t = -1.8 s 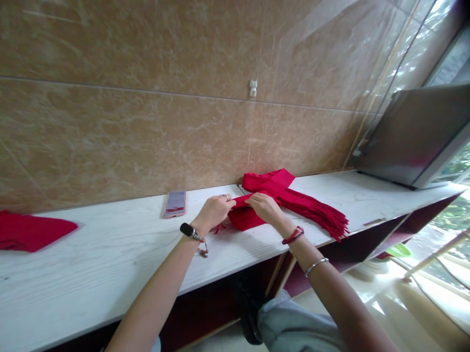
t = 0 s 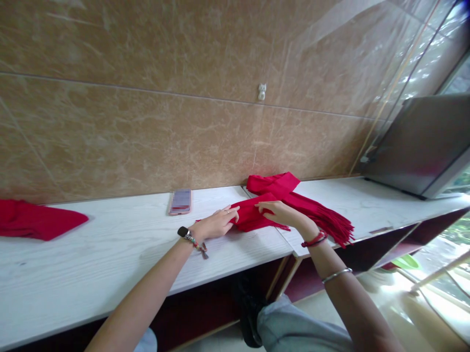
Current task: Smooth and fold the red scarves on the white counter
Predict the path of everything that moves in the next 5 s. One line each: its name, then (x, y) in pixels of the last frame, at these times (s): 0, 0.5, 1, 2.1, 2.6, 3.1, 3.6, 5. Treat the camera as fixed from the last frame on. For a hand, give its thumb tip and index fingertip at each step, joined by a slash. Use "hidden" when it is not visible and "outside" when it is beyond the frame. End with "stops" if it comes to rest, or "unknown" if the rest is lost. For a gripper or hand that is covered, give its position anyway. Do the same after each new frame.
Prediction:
red fringed scarf: (250, 215) (249, 213) (248, 214) (248, 214) (240, 214) (238, 216) (235, 215) (253, 211)
left hand: (231, 223)/(239, 223) (227, 223)/(240, 209) unknown
right hand: (266, 212)/(258, 214) (264, 212)/(250, 207) (262, 214)/(252, 209) (262, 214)/(254, 209) (253, 220)/(248, 207) (245, 221)/(240, 215) (240, 225)/(232, 217) (259, 199)/(257, 187)

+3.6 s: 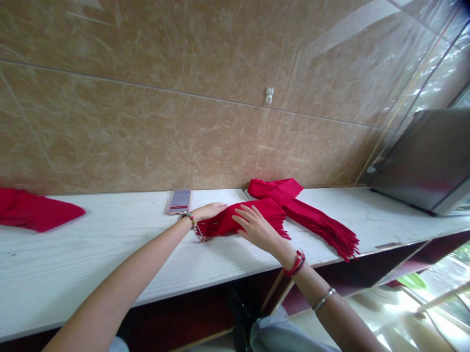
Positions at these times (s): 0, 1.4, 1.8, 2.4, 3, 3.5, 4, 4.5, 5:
red fringed scarf: (234, 219) (253, 216) (248, 218) (133, 230) (142, 231) (143, 231) (136, 228) (116, 231) (117, 244)
left hand: (228, 207)/(228, 211) (253, 218)/(247, 201) (238, 228)/(240, 212) (102, 246)/(125, 216) (132, 242)/(149, 210) (127, 246)/(148, 210) (114, 236)/(137, 205) (83, 234)/(105, 204) (39, 248)/(77, 215)
right hand: (239, 229)/(231, 220) (260, 204)/(258, 191) (257, 211)/(252, 202) (149, 243)/(146, 220) (171, 243)/(164, 239) (164, 248)/(164, 231) (159, 249)/(162, 232) (166, 248)/(164, 234) (197, 244)/(193, 232)

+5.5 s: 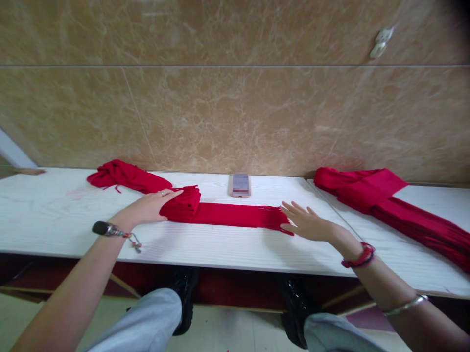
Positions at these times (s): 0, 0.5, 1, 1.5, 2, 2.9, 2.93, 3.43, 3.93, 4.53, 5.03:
red fringed scarf: (209, 211) (199, 208) (204, 210) (198, 207) (200, 210) (200, 209) (200, 210) (202, 209) (192, 211) (177, 213) (174, 212)
left hand: (166, 214)/(182, 191) (215, 223)/(223, 214) (214, 223)/(223, 219) (223, 217)/(225, 206) (229, 223)/(225, 205) (226, 212)/(226, 201) (226, 212)/(226, 201) (229, 213)/(229, 201) (155, 189)/(146, 186) (142, 197)/(149, 192) (143, 198)/(150, 192)
right hand: (278, 224)/(274, 210) (240, 232)/(230, 220) (236, 222)/(231, 209) (236, 219)/(237, 206) (276, 221)/(271, 215) (241, 218)/(241, 205) (242, 218)/(243, 205) (280, 219)/(274, 211) (206, 203)/(205, 191) (170, 204)/(173, 192) (174, 198)/(166, 195)

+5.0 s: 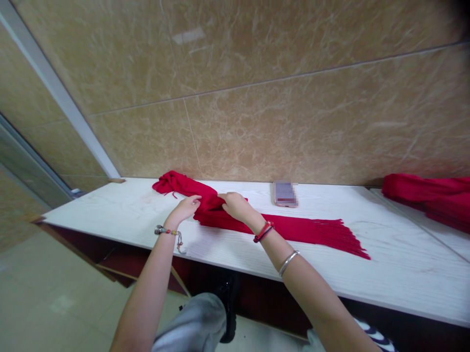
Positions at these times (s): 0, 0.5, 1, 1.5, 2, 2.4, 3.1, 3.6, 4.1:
red fringed scarf: (226, 216) (231, 215) (242, 213) (264, 218) (270, 220) (272, 220) (264, 214) (266, 220) (265, 218)
left hand: (199, 202)/(202, 197) (202, 199)/(205, 196) (227, 200)/(227, 196) (249, 204)/(247, 193) (256, 218)/(257, 205) (261, 233)/(268, 211) (259, 222)/(281, 221) (255, 224)/(269, 222) (258, 219)/(266, 215)
right hand: (226, 203)/(218, 200) (239, 194)/(229, 190) (279, 194)/(266, 192) (311, 219)/(296, 217) (330, 215)/(315, 214) (338, 226)/(322, 226) (332, 231)/(315, 233) (319, 237)/(308, 234) (317, 231)/(315, 235)

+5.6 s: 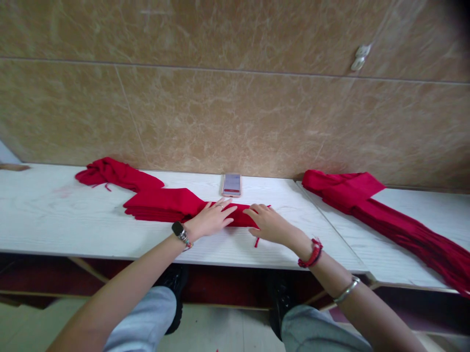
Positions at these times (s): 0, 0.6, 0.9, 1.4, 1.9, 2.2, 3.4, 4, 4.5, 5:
left hand: (232, 222)/(236, 210) (233, 223)/(235, 211) (233, 223)/(240, 216) (241, 220)/(246, 208) (242, 220)/(246, 209) (243, 220)/(245, 209) (242, 220)/(245, 208) (241, 220)/(246, 209) (217, 221)/(218, 221) (215, 220)/(215, 221)
right hand: (252, 225)/(245, 215) (276, 207)/(267, 210) (263, 221)/(258, 222) (260, 207)/(254, 209) (277, 206)/(269, 208) (261, 212)/(254, 216) (264, 209)/(253, 209) (258, 226)/(247, 224) (243, 225)/(241, 228) (243, 221)/(240, 225)

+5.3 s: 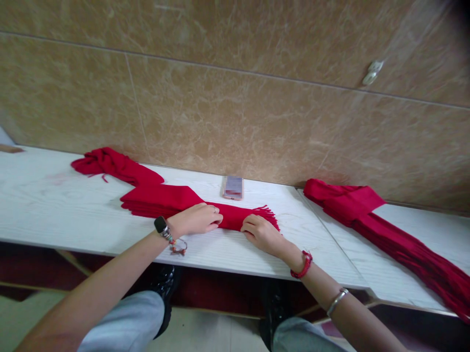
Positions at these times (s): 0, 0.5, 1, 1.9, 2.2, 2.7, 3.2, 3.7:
left hand: (218, 223)/(216, 226) (235, 232)/(238, 216) stops
right hand: (243, 231)/(241, 235) (268, 228)/(259, 227) (265, 213)/(261, 215) (265, 215)/(259, 215) (260, 221)/(257, 223) (280, 214)/(272, 214) (267, 222)/(262, 226) (270, 209)/(261, 207)

